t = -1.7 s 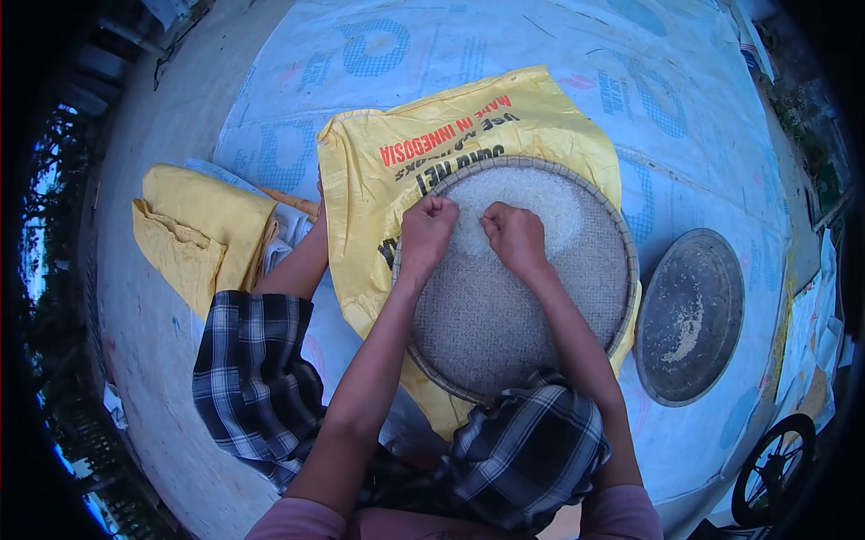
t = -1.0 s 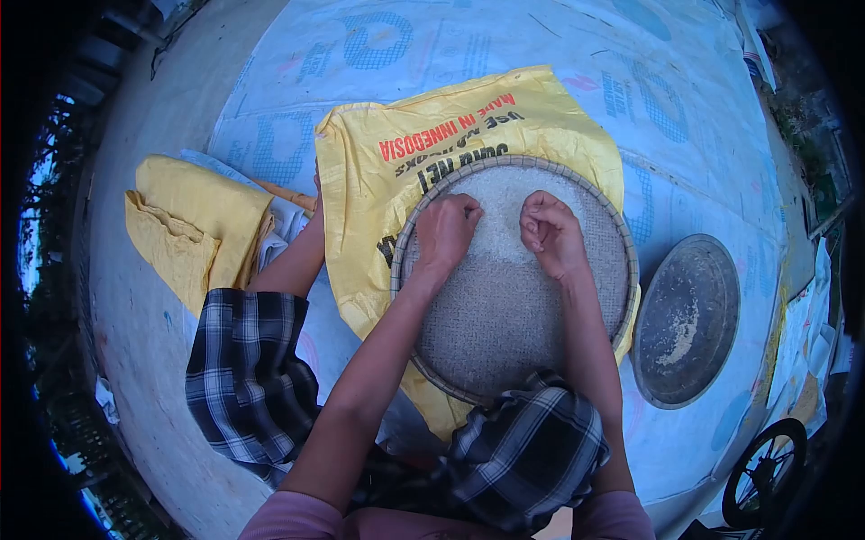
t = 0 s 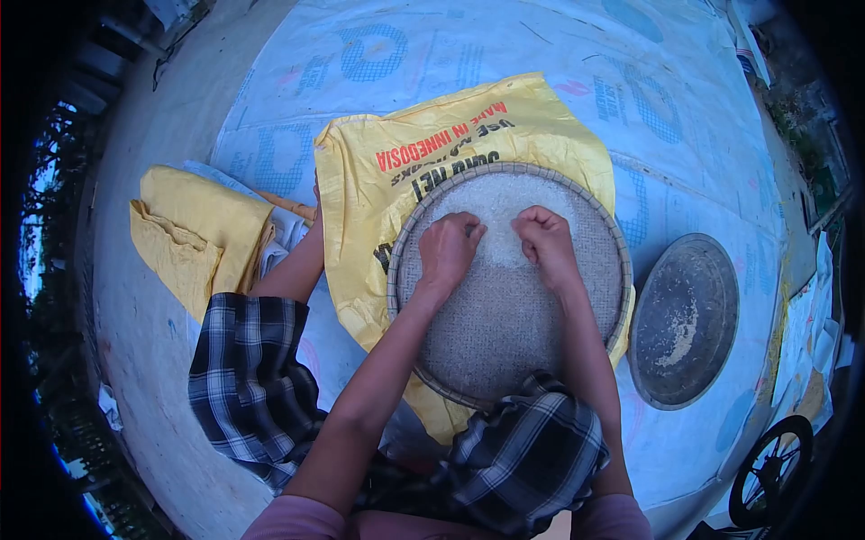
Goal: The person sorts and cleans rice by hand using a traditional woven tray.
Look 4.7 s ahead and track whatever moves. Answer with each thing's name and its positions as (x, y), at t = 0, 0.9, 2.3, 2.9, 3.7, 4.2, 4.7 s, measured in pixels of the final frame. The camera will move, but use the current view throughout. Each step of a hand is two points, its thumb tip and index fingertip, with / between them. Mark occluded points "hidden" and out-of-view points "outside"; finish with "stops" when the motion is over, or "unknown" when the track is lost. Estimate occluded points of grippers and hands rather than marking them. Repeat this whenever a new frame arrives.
left hand: (483, 230)/(472, 225) (480, 237)/(472, 234) (437, 220)/(443, 223) (429, 216)/(429, 219) (448, 227)/(441, 222) (546, 285)/(541, 280) (653, 412)/(676, 389)
right hand: (515, 224)/(514, 229) (495, 259)/(499, 256) (497, 220)/(501, 222) (475, 230)/(476, 235) (477, 234)/(481, 230) (542, 267)/(531, 273) (699, 331)/(688, 324)

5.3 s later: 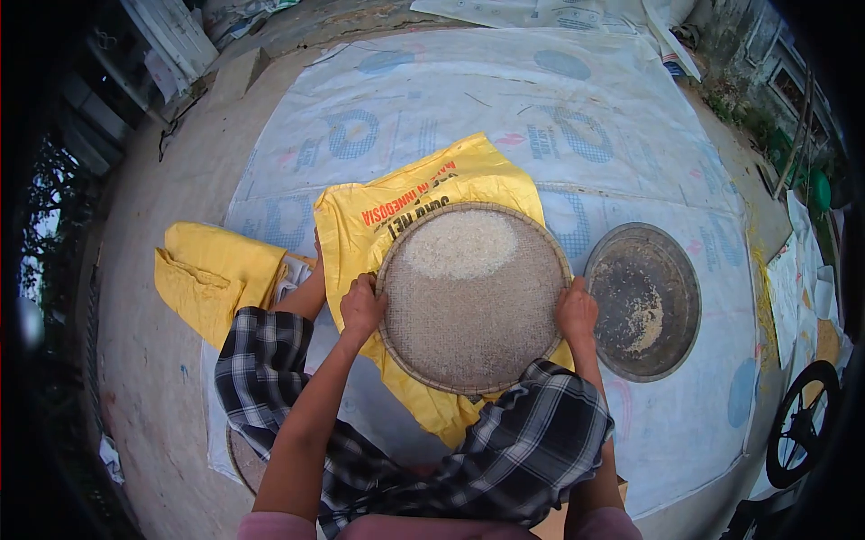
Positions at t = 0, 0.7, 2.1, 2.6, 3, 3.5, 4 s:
round woven tray with rice: (474, 297) (480, 312) (484, 298) (502, 296) (481, 300) (483, 295) (495, 294)
left hand: (383, 295)/(369, 283) (399, 307)/(379, 295) (408, 297)/(389, 278) (420, 295)/(409, 274) (403, 279)/(380, 266) (409, 281)/(385, 266) (419, 283)/(395, 259)
right hand: (563, 291)/(575, 289) (593, 306)/(600, 292) (586, 317)/(594, 303) (599, 315)/(610, 302) (591, 311)/(601, 297) (581, 310)/(590, 298) (593, 316)/(604, 303)

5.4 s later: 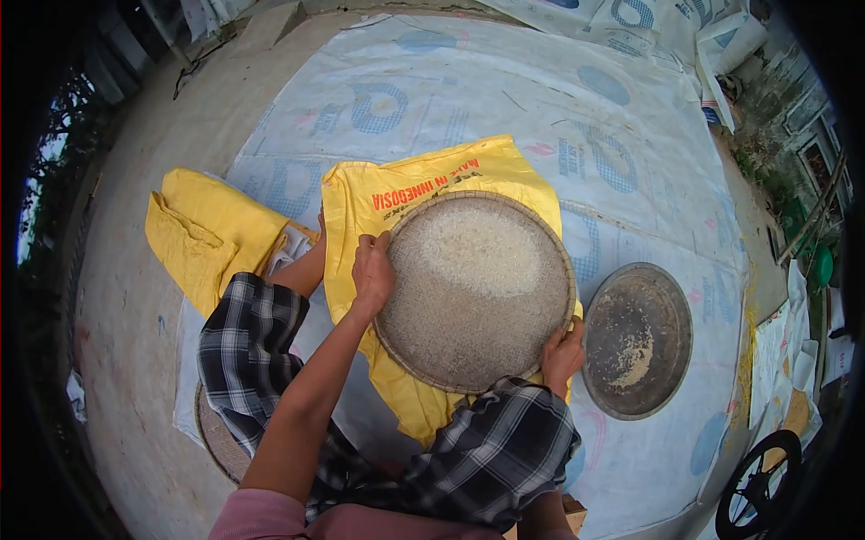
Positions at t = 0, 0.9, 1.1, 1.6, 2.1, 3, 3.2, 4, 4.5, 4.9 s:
left hand: (382, 256)/(385, 235) (458, 243)/(456, 233) (458, 242)/(456, 235) (470, 249)/(467, 243) (449, 237)/(450, 241) (456, 246)/(449, 246) (439, 232)/(440, 240) (428, 239)/(433, 241) (443, 246)/(442, 249) (440, 255)/(437, 254)
right hand: (561, 330)/(577, 319) (492, 255)/(494, 254) (499, 249)/(498, 252) (495, 246)/(494, 248) (479, 234)/(481, 234) (487, 243)/(489, 246) (474, 247)/(477, 247) (459, 257)/(464, 256) (462, 261)/(466, 254) (463, 247)/(466, 247)

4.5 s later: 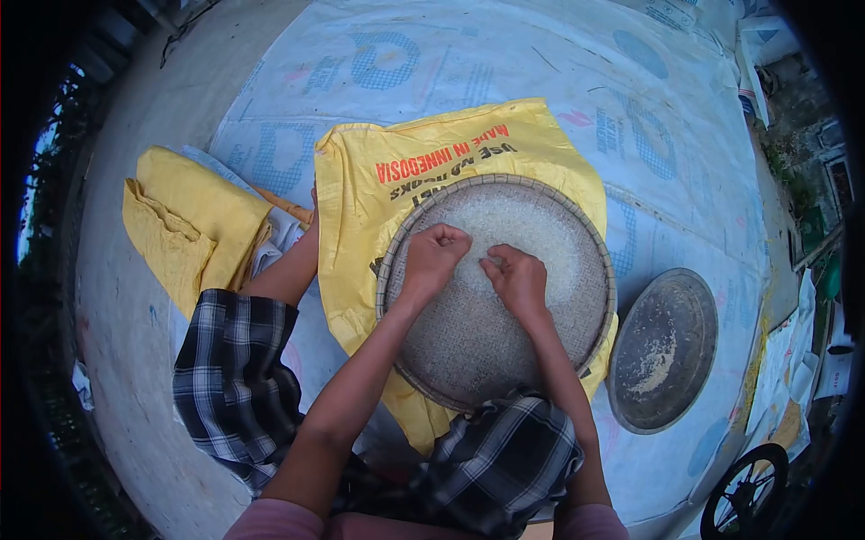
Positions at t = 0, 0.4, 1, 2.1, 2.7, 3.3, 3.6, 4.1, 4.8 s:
left hand: (465, 243)/(463, 245) (461, 254)/(457, 250) (447, 227)/(447, 233) (443, 237)/(448, 240) (438, 229)/(444, 229) (444, 227)/(441, 226) (463, 228)/(457, 221) (460, 230)/(453, 222) (485, 255)/(480, 255)
right hand: (488, 262)/(494, 253) (490, 243)/(493, 243) (502, 242)/(505, 241) (496, 260)/(496, 258) (474, 262)/(480, 260) (484, 228)/(483, 229) (488, 248)/(486, 249) (501, 261)/(503, 267) (510, 272)/(511, 274)

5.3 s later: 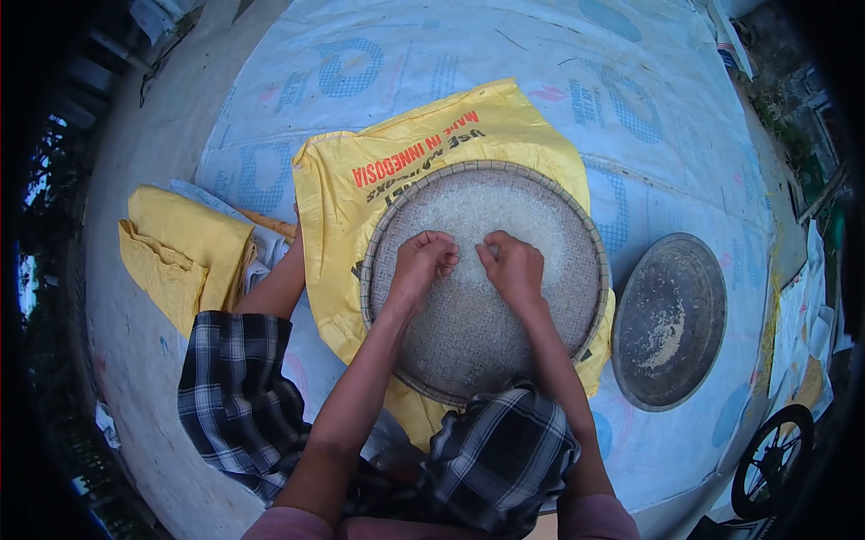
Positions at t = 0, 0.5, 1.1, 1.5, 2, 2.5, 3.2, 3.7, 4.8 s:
left hand: (452, 236)/(452, 236) (481, 233)/(475, 228) (470, 223)/(473, 225) (500, 242)/(497, 235) (467, 231)/(465, 235) (470, 228)/(465, 232) (477, 264)/(472, 259) (427, 239)/(431, 240) (411, 221)/(415, 227)
right hand: (492, 242)/(494, 245) (503, 241)/(505, 240) (512, 218)/(518, 224) (519, 247)/(522, 245) (509, 233)/(512, 236) (505, 244)/(508, 246) (520, 278)/(522, 280) (503, 261)/(502, 264) (469, 217)/(468, 222)

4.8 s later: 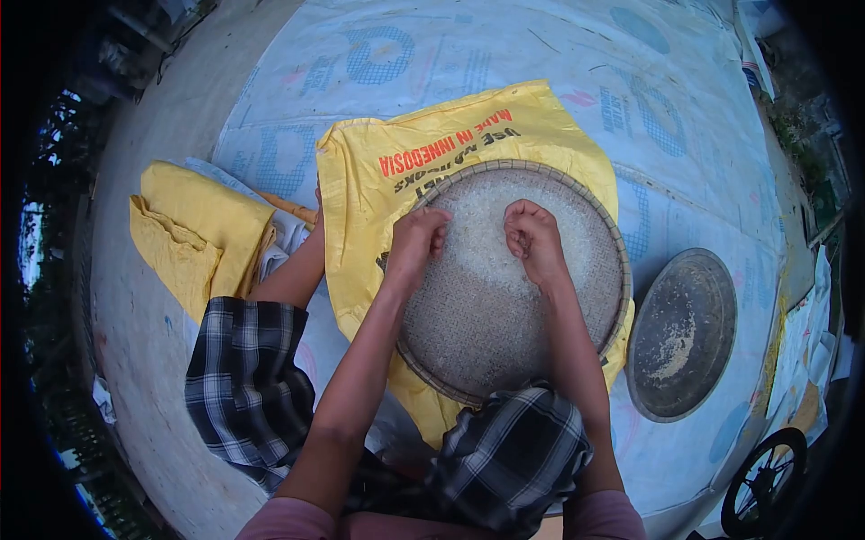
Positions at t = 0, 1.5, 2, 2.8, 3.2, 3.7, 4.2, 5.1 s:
left hand: (444, 216)/(447, 222) (440, 219)/(448, 220) (462, 223)/(456, 219) (458, 244)/(451, 240) (431, 230)/(436, 234) (436, 231)/(436, 236) (437, 215)/(433, 213) (526, 248)/(524, 251)
right hand: (504, 216)/(503, 222) (474, 242)/(475, 239) (499, 238)/(499, 240) (490, 251)/(491, 253) (485, 258)/(487, 253) (482, 242)/(483, 244) (486, 216)/(483, 223) (551, 247)/(543, 260)

